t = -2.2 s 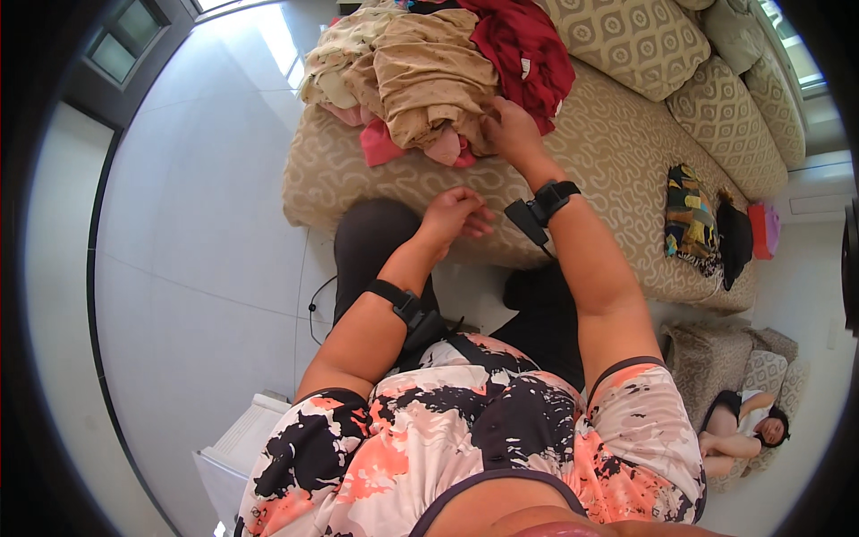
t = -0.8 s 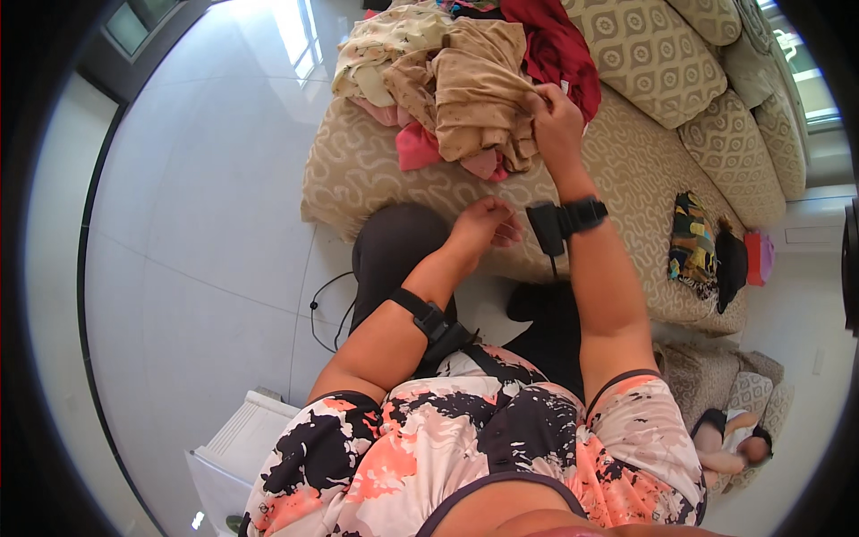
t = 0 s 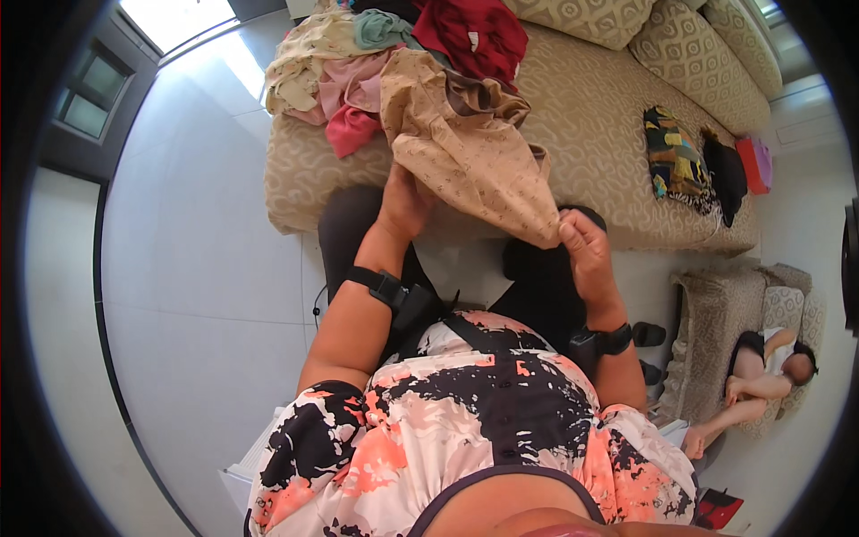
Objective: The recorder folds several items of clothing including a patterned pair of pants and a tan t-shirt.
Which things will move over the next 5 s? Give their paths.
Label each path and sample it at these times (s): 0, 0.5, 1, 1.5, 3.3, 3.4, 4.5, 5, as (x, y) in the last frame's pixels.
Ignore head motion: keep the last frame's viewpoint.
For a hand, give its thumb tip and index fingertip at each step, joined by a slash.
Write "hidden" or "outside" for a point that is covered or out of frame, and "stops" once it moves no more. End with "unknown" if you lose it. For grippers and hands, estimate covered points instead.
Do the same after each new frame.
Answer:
tan patterned t-shirt: (466, 148) (480, 174) (574, 155) (546, 176) (388, 248) (388, 250) (489, 251) (449, 256)
left hand: (408, 140)/(432, 128) (464, 207)/(475, 174) (449, 166)/(439, 163) (442, 170)/(443, 159) (241, 297)/(228, 283) (252, 290)/(238, 274) (352, 243)/(346, 226) (318, 229)/(289, 238)
right hand: (559, 221)/(556, 232) (507, 219)/(532, 175) (643, 189)/(655, 165) (628, 215)/(625, 210) (464, 225)/(467, 181) (461, 230)/(463, 185) (653, 201)/(644, 180) (608, 212)/(606, 193)

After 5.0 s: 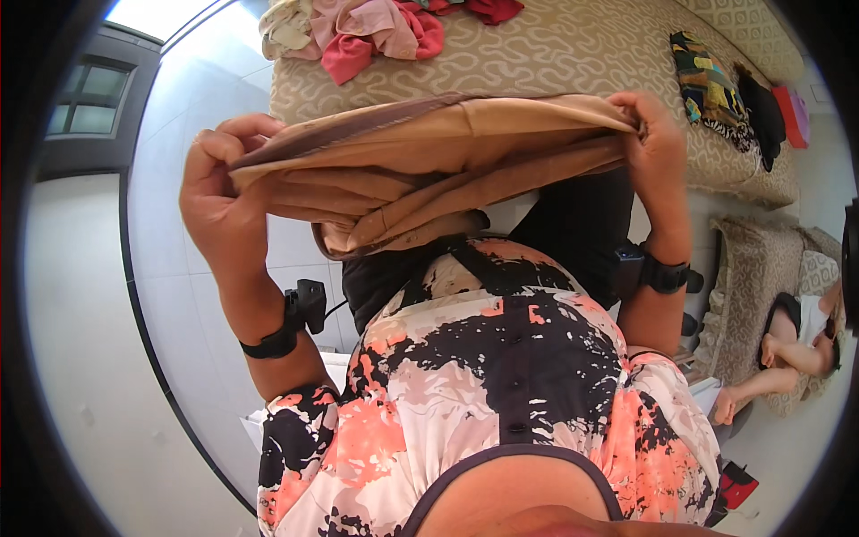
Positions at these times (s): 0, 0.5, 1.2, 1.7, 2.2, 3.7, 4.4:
tan patterned t-shirt: (429, 161) (594, 191) (521, 153) (485, 130) hidden (533, 124) (555, 123)
left hand: (281, 144)/(251, 157) (360, 183)/(362, 167) (217, 130)/(232, 116) (235, 81)/(257, 70) unknown
right hand: (624, 118)/(618, 96) (798, 201)/(818, 203) (757, 204)/(757, 188) (702, 106)/(696, 99) unknown

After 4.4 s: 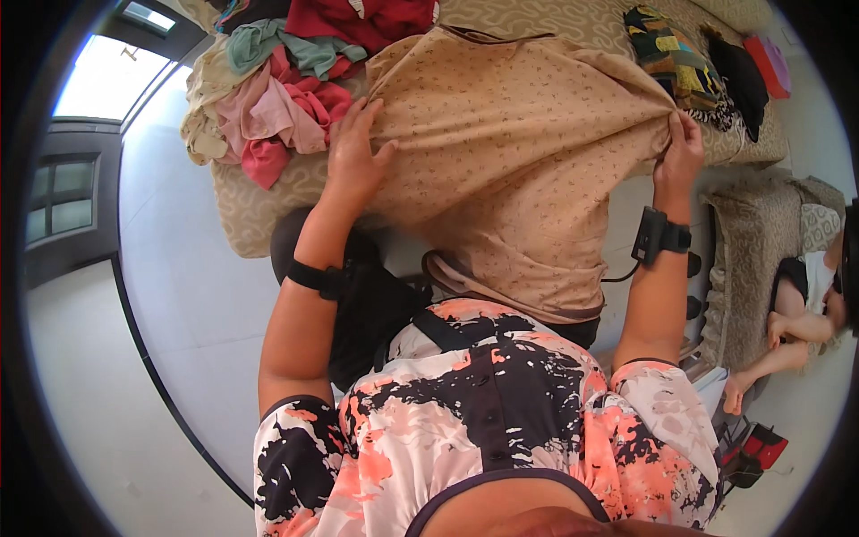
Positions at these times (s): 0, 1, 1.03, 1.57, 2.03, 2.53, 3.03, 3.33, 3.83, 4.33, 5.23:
tan patterned t-shirt: (510, 154) (506, 231) (503, 243) (505, 265) (467, 354) (474, 157) (445, 26) (436, 139) (439, 167) (444, 185) (468, 218)
left hand: (393, 135)/(381, 90) (299, 218)/(307, 207) (311, 233)/(320, 220) (342, 278)/(345, 240) (221, 346)/(203, 296) (120, 132)/(120, 115) unknown
right hand: (670, 105)/(669, 100) (712, 214)/(672, 175) (694, 218)/(655, 184) (676, 245)/(677, 230) (719, 300)/(717, 273) (761, 82)/(760, 60) (801, 151)/(806, 134) (642, 189)/(643, 170) (562, 170)/(563, 153) (569, 207)/(574, 197) (673, 236)/(663, 237)

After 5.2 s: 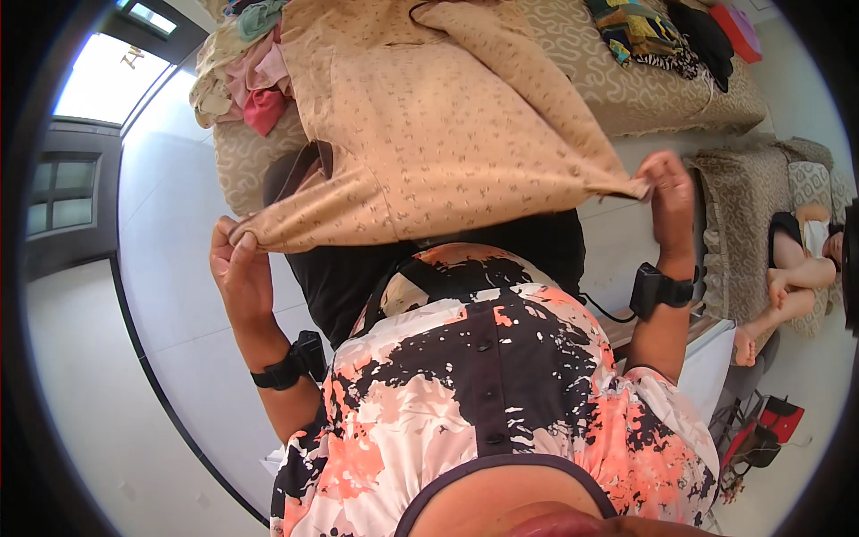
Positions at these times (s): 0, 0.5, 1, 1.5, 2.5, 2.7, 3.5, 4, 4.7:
tan patterned t-shirt: (436, 128) (443, 146) (435, 138) (401, 127) (413, 97) (415, 93) (431, 93) (439, 92) (402, 122)
left hand: (249, 225)/(239, 223) (343, 258)/(337, 244) (226, 207)/(239, 199) (207, 182)/(225, 157) (410, 140)/(401, 104) (433, 134)/(431, 109) (359, 95)/(343, 74) (335, 129)/(337, 115) (202, 215)/(217, 193)
right hand: (654, 161)/(644, 166) (588, 184)/(592, 173) (621, 146)/(615, 139) (531, 103)/(537, 74) (552, 56)/(542, 39) (553, 58)/(549, 41) (573, 58)/(570, 35) (648, 60)/(645, 47) (607, 124)/(603, 114)

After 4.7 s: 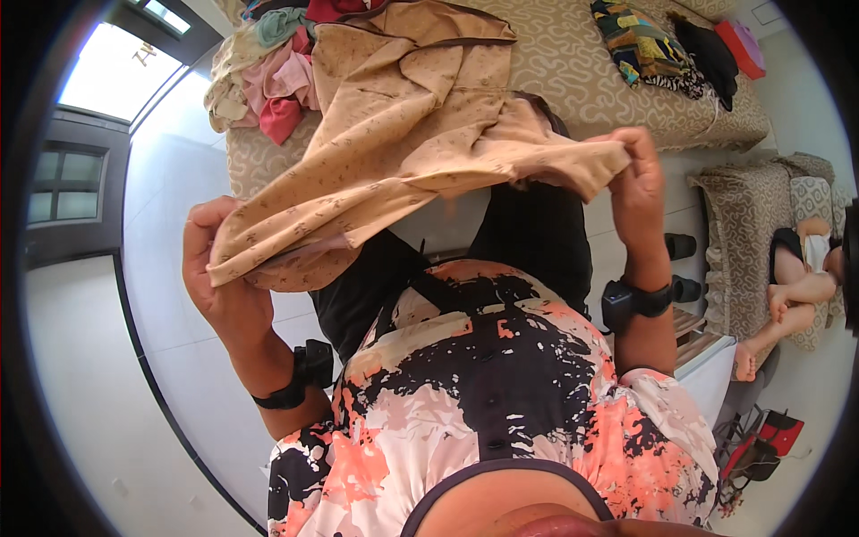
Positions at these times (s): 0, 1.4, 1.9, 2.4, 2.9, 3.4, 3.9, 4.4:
tan patterned t-shirt: (416, 141) outside (456, 129) (497, 180) (466, 111) (461, 91) (458, 96) (527, 111)

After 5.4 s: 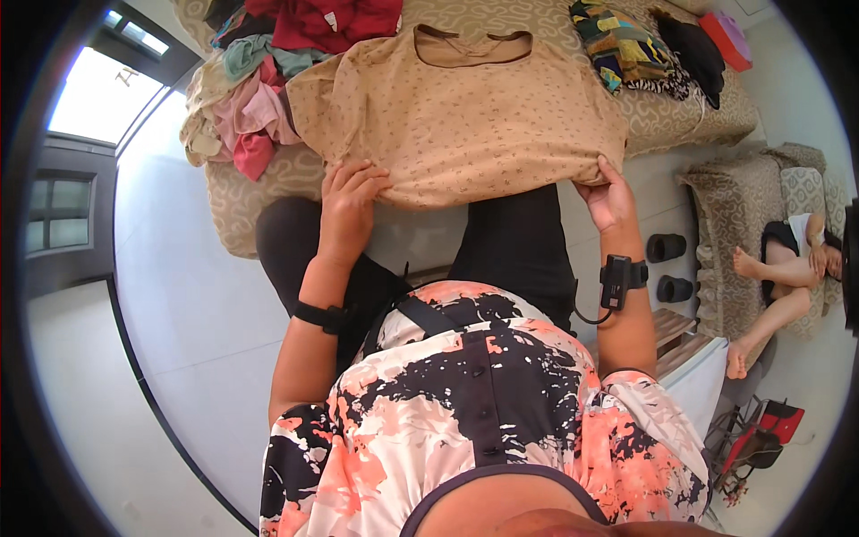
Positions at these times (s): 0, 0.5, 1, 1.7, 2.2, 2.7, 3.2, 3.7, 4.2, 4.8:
tan patterned t-shirt: (463, 118) (404, 98) (400, 114) (416, 118) (406, 132) (483, 84) (532, 236) (506, 237) (503, 205) (501, 220)
left hand: (374, 183)/(388, 177) (378, 184)/(391, 175) (381, 185)/(390, 170) (401, 174)/(407, 133) (386, 181)/(384, 147) (402, 138)/(390, 109) (416, 275)/(427, 246) (431, 232)/(436, 216) (416, 205)/(419, 167) (427, 216)/(433, 205)
right hand: (604, 146)/(600, 136) (422, 166)/(417, 137) (423, 198)/(426, 132) (471, 175)/(450, 147) (483, 172)/(483, 128) (583, 78)/(580, 52) (631, 244)/(624, 221) (585, 194)/(579, 176) (572, 190)/(573, 159) (562, 198)/(560, 182)

